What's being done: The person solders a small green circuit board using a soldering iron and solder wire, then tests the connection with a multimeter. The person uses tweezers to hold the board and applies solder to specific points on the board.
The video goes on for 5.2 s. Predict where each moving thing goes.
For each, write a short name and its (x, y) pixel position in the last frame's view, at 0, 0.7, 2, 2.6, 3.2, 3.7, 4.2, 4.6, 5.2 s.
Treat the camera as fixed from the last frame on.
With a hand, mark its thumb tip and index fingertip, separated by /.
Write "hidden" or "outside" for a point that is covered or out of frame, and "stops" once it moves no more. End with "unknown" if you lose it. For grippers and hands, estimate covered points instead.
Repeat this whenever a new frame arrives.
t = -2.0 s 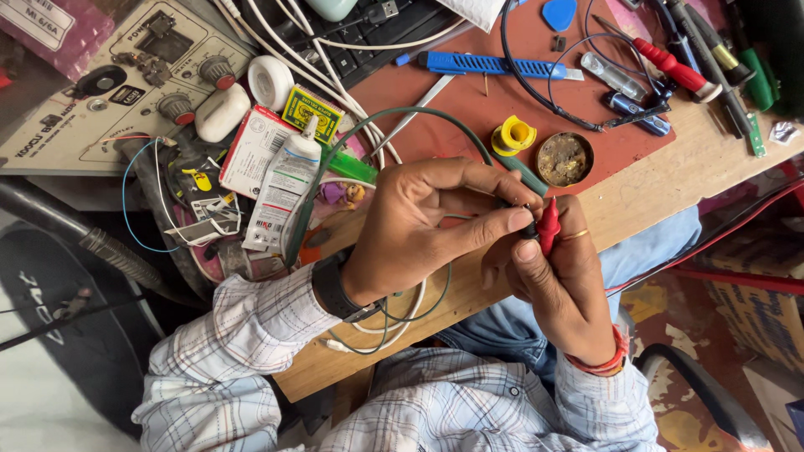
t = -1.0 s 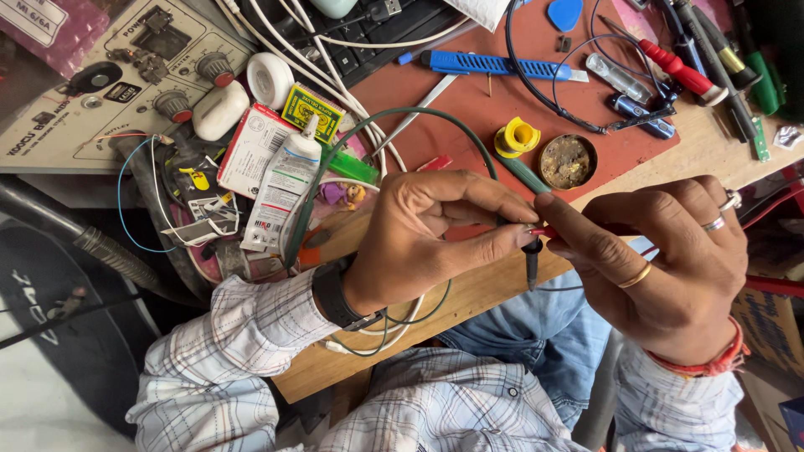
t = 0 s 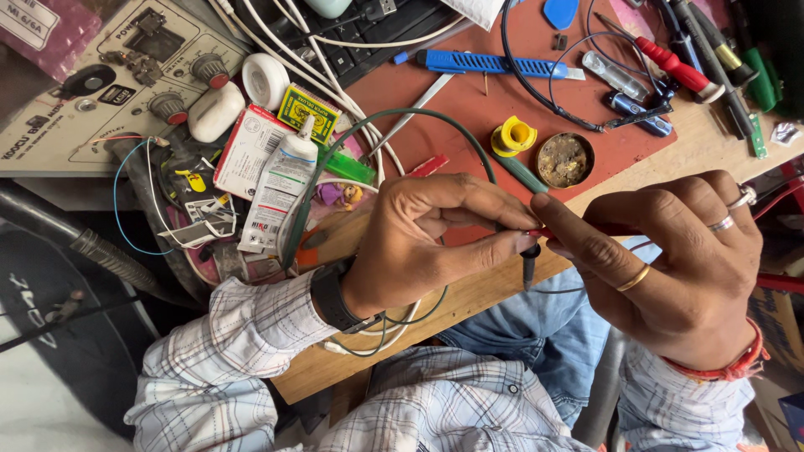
black multimeter probe: (529, 264) (527, 263) (513, 260) (513, 260) (513, 259) (514, 258) (521, 258) (525, 246) hidden
green neckband earphones: (406, 110) (404, 107) (435, 109) (432, 108) (431, 108) (431, 106) (416, 106) (417, 102) (419, 90)
left hand: (514, 249)/(519, 232) (512, 245)/(515, 228) (484, 231)/(493, 211) (487, 230)/(497, 212) (483, 227)/(492, 206) (485, 225)/(497, 206) (501, 223)/(510, 210) (506, 234)/(515, 212) (489, 190)/(515, 165)
right hand: (577, 222)/(538, 199) (552, 227)/(536, 191) (552, 264)/(543, 207) (549, 257)/(541, 202) (548, 252)/(539, 196) (551, 243)/(541, 195) (567, 235)/(541, 201) (525, 270)/(552, 209) (566, 302)/(563, 281)

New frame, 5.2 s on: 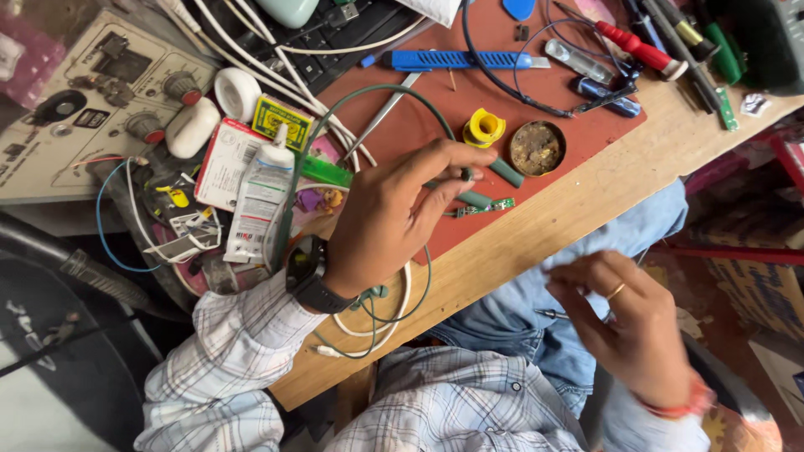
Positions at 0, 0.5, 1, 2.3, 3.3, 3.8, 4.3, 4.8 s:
green neckband earphones: (383, 87) (372, 73) (364, 70) stops
small green circuit board: (487, 207) (441, 217) (419, 194) (419, 194) (419, 194) (453, 173) (440, 166) (450, 174)
left hand: (463, 181)/(484, 153) (449, 182)/(467, 158) (434, 189)/(449, 172) (437, 180)/(459, 158) (445, 189)/(457, 171) (438, 195)/(466, 172) (430, 187)/(456, 170) (445, 190)/(455, 171)
right hand: (555, 288)/(550, 267) (478, 235)/(472, 207) (496, 208)/(499, 193) (448, 337)/(445, 298) (455, 250)/(486, 212) (496, 216)/(499, 196) (477, 224)/(495, 201) (485, 210)/(499, 196)

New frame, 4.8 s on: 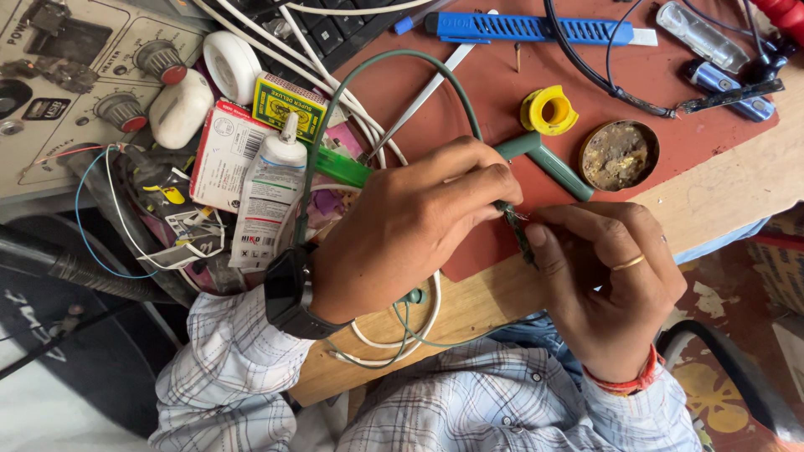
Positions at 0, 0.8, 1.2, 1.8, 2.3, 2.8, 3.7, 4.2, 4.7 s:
green neckband earphones: (402, 53) (397, 69) (399, 82) (403, 73) (404, 73) (377, 53) (381, 58) (387, 65) (390, 67)
small green circuit board: (520, 236) (526, 250) (526, 250) (525, 250) (525, 250) (511, 209) (520, 227) (519, 240) (529, 235)
left hand: (494, 211)/(510, 193) (521, 235)/(531, 209) (536, 244)/(545, 220) (518, 241)/(527, 219) (515, 230)/(515, 218) (501, 205)/(502, 180) (504, 207)/(500, 195) (511, 215)/(509, 200) (523, 211)/(516, 200)
right hand: (537, 229)/(558, 216) (543, 234)/(555, 234) (533, 229)/(554, 224) (538, 242)/(555, 235) (534, 225)/(554, 220) (521, 248)/(533, 223) (540, 238)/(557, 222) (532, 266)/(553, 244) (571, 256)/(593, 247)

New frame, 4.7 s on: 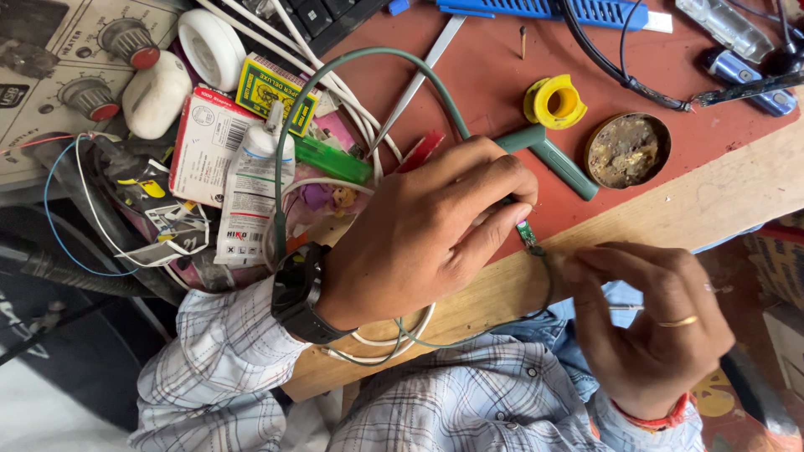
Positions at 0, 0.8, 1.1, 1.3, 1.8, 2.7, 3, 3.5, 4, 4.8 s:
green neckband earphones: (382, 50) (367, 43) (366, 35) (367, 31) (367, 43) (388, 47) (381, 64) (371, 52) (376, 43) (385, 50)
white charging cable: (420, 330) (420, 330) (420, 330) (420, 330) (420, 330) (435, 327) (426, 316) (441, 323) stops
flat metal file: hidden hidden hidden hidden hidden hidden hidden hidden (636, 305) (679, 181)
left hand: (523, 209)/(516, 197) (528, 205)/(526, 188) (541, 194)/(533, 176) (536, 187)/(526, 175) (531, 195)/(518, 188) (527, 190)/(513, 182) (528, 192)/(515, 187) (526, 192)/(512, 185) (525, 197)/(512, 187) (521, 203)/(510, 186)
right hand: (571, 254)/(595, 246) (656, 192)/(669, 175) (483, 346)/(474, 359) (432, 378)/(387, 355) (350, 360)/(321, 327) (286, 385)/(255, 365) (276, 396)/(255, 391) (326, 390)/(275, 366) (740, 291)/(797, 288) (796, 159)/outside

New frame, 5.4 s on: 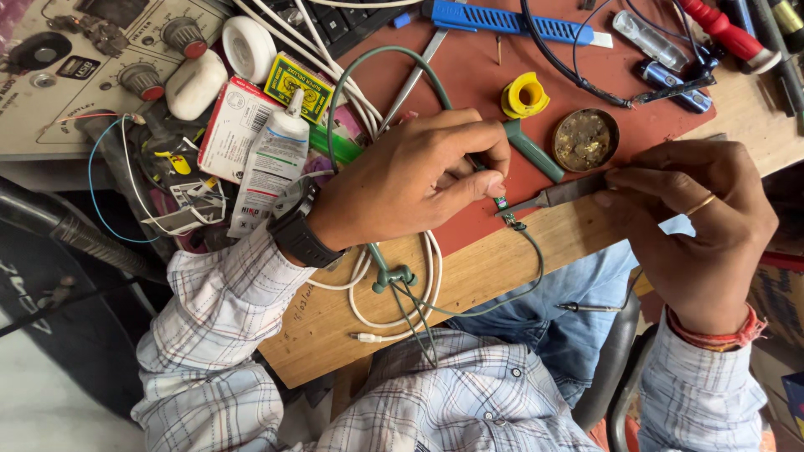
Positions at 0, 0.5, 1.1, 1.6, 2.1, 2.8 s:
flat metal file: (597, 183) (581, 181) (558, 180) (560, 182) (561, 182) (610, 158)
left hand: (501, 179)/(488, 166) (503, 182)/(491, 169) (501, 182)/(489, 171) (501, 183)/(490, 173) (503, 183)/(491, 172) (484, 173)/(479, 163)
right hand: (609, 196)/(625, 173) (608, 198)/(594, 168) (605, 202)/(580, 176) (612, 210)/(582, 180) (628, 213)/(589, 175) (566, 204)/(580, 194)

